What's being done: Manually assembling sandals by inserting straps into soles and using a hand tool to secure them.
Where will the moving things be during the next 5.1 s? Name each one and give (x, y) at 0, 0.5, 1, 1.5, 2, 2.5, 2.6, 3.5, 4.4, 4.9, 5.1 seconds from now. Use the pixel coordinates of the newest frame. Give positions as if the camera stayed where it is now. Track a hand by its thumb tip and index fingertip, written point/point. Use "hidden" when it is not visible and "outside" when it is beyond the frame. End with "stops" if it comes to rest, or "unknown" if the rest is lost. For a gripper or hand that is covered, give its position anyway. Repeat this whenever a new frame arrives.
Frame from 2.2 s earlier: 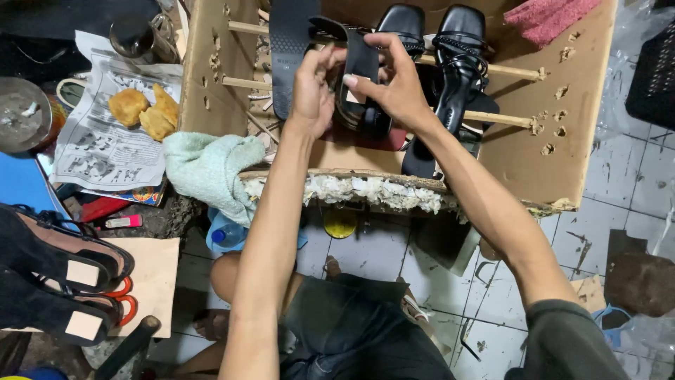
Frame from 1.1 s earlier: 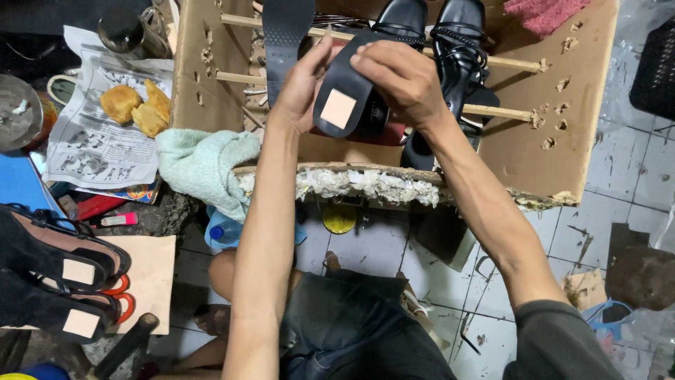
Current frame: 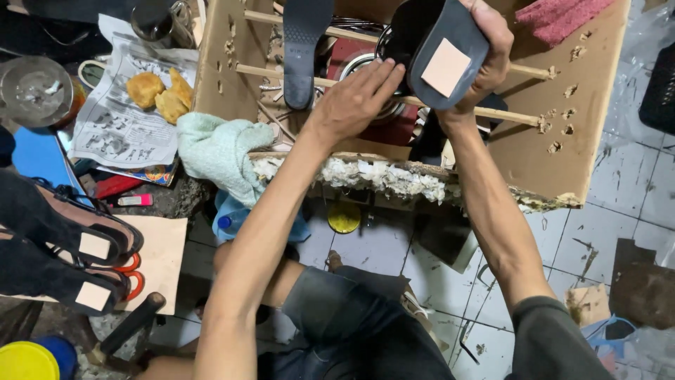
black rubber outsole with block heel: (443, 51) (486, 221) outside outside outside outside outside outside outside outside outside
black strappy sandal upper with insole: (394, 53) (251, 278) outside outside outside outside outside outside outside outside outside
left hand: (380, 87)/(403, 70) (246, 286)/(219, 282) outside outside outside outside outside outside outside outside outside
right hand: (452, 42)/(480, 15) (499, 247)/(523, 245) (244, 363)/(232, 336) outside/(240, 356) outside/(242, 367) outside/(234, 377) outside/(234, 377) outside/(229, 379) outside/(241, 373) outside/(248, 368) outside/(239, 378)

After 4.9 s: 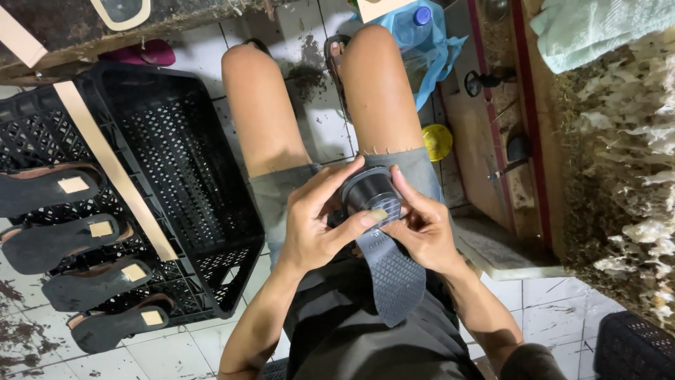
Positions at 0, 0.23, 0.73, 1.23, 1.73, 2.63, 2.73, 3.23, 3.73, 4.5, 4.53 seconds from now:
black rubber outsole with block heel: (382, 246) (380, 246) (372, 252) (358, 241) (368, 231) (364, 224) (369, 218) (367, 207) (370, 203) (373, 198) (373, 198)
black strappy sandal upper with insole: (342, 216) (340, 213) (329, 218) (361, 204) (361, 202) (366, 177) (361, 172) (360, 167) stops
left hand: (376, 214)/(361, 159) (369, 210)/(359, 159) (372, 219)/(363, 172) (331, 205)/(322, 168) (309, 235)/(293, 207) (354, 246)/(357, 211) (354, 241)/(354, 208) (361, 231)/(357, 203) (367, 226)/(360, 206) stops
right hand: (385, 223)/(399, 171) (379, 224)/(394, 171) (370, 232)/(381, 186) (355, 246)/(348, 171) (410, 233)/(364, 184) (415, 198)/(404, 212) (388, 231)/(376, 193) (358, 201)/(368, 197) (363, 197)/(371, 193) (365, 199)/(376, 196) (365, 199)/(376, 196)

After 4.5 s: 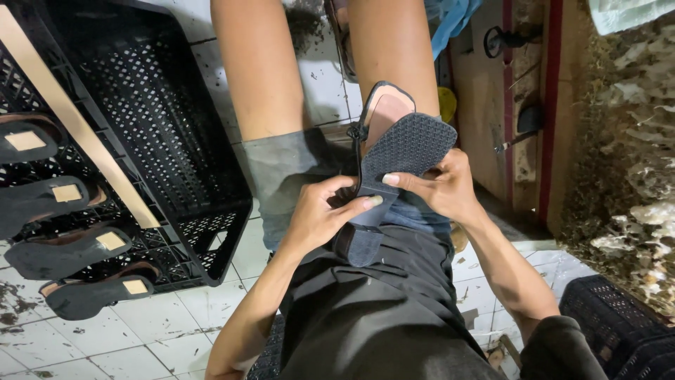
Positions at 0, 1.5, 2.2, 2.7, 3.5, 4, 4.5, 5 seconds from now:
black rubber outsole with block heel: (388, 172) (391, 185) (392, 181) (392, 184) (354, 229) stops
black strappy sandal upper with insole: (374, 132) (378, 144) (378, 142) (378, 139) (344, 177) stops
left hand: (378, 199)/(371, 185) (387, 202)/(367, 190) (394, 190)/(376, 182) (384, 183)/(369, 187) (338, 224)/(321, 185) (330, 230)/(313, 208) (326, 228)/(319, 217) (329, 227)/(318, 223)
right hand: (381, 174)/(394, 170) (399, 172)/(410, 168) (401, 168)/(412, 153) (410, 162)/(416, 156) (384, 202)/(400, 192) (387, 198)/(395, 191) (380, 200)/(393, 191) (376, 199)/(397, 190)

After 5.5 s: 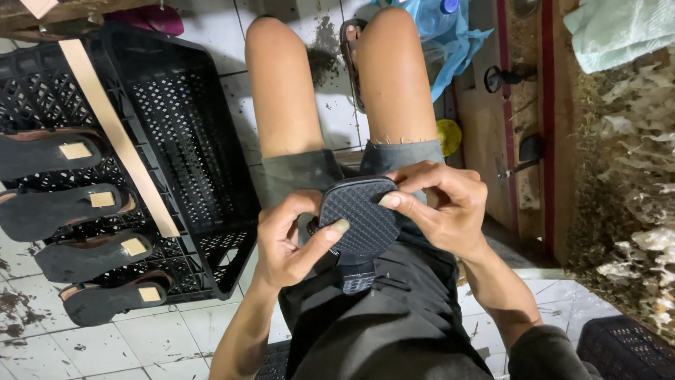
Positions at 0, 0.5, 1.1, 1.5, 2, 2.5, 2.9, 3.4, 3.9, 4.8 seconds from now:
black rubber outsole with block heel: (361, 228) (354, 232) (352, 231) (339, 209) (314, 187) (308, 192) (303, 196) (328, 151) (311, 160) (319, 163)
black strappy sandal upper with insole: (353, 182) (348, 188) (350, 210) (336, 190) (345, 170) (348, 175) (337, 169) (336, 124) (323, 134) (319, 135)
left hand: (342, 228)/(330, 215) (340, 213)/(331, 185) (346, 185)/(350, 182) (315, 147)/(318, 145) (263, 154)/(276, 163) (234, 169)/(247, 181) (233, 180)/(251, 195) (280, 162)/(264, 146) (309, 156)/(312, 138) (310, 172)/(316, 152)
right hand: (379, 194)/(394, 191) (368, 203)/(372, 187) (357, 187)/(356, 182) (343, 157)/(343, 149) (320, 192)/(331, 148) (338, 225)/(356, 152) (334, 205)/(349, 170) (332, 146)/(335, 122) (325, 157)/(326, 150) (323, 166)/(327, 151)

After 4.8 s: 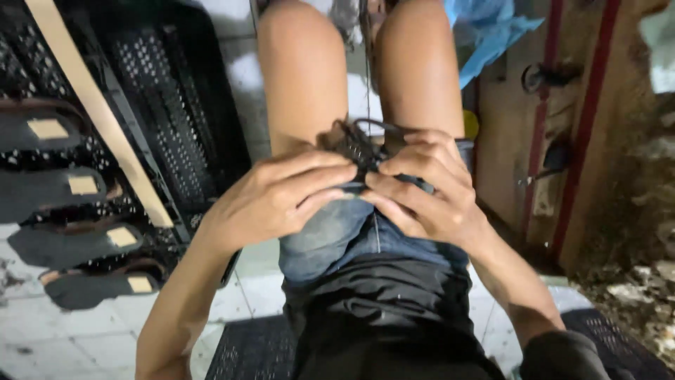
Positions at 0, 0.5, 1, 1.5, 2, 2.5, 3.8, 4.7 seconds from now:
black rubber outsole with block heel: (356, 188) (357, 185) (355, 182) (354, 179) (359, 180) (368, 184) (379, 180) (391, 174)
black strappy sandal upper with insole: (359, 153) (358, 151) (355, 145) (354, 144) (357, 150) (366, 155) (374, 154) (385, 151)
left hand: (341, 194)/(352, 173) (341, 191)/(354, 172) (339, 184)/(350, 168) (343, 185)/(349, 167) (342, 179)/(342, 179) (363, 188)/(360, 166) (354, 170)/(362, 171) (378, 166)/(366, 166)
right hand: (363, 193)/(369, 177) (357, 184)/(366, 175) (354, 176)/(360, 169) (353, 173)/(357, 156) (372, 176)/(361, 162) (377, 179)/(381, 175) (385, 178)/(391, 173) (398, 171)/(403, 166)

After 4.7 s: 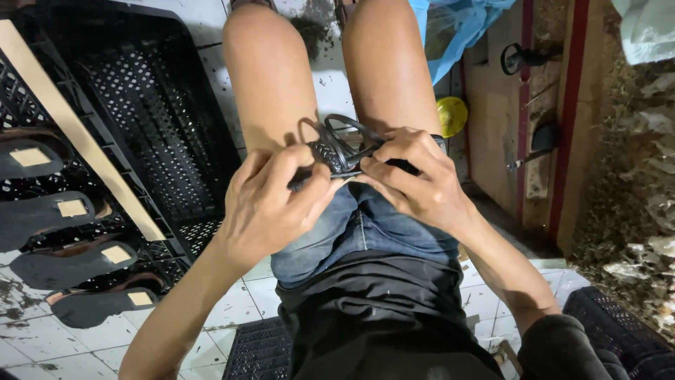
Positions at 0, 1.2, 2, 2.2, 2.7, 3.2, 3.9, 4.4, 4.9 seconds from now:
black rubber outsole with block heel: (348, 176) (355, 174) (352, 181) (370, 178) (380, 176) (388, 180) (389, 184) (397, 184) (396, 186)
black strappy sandal upper with insole: (340, 154) (352, 151) (342, 163) (363, 159) (369, 151) (369, 148) (369, 146) (362, 142) (358, 146)
left hand: (330, 171)/(319, 172) (354, 174)/(346, 149) (334, 189)/(317, 174) (366, 175)/(354, 157) (357, 166)/(364, 158) (372, 170)/(371, 165) (372, 164)/(372, 166) (377, 167)/(398, 148) (377, 171)/(396, 156)
right hand: (359, 172)/(363, 167) (359, 176)/(356, 154) (374, 195)/(387, 143) (374, 192)/(386, 147) (379, 191)/(389, 151) (378, 184)/(386, 157) (398, 193)/(414, 138) (401, 205)/(410, 151) (403, 205)/(417, 157)

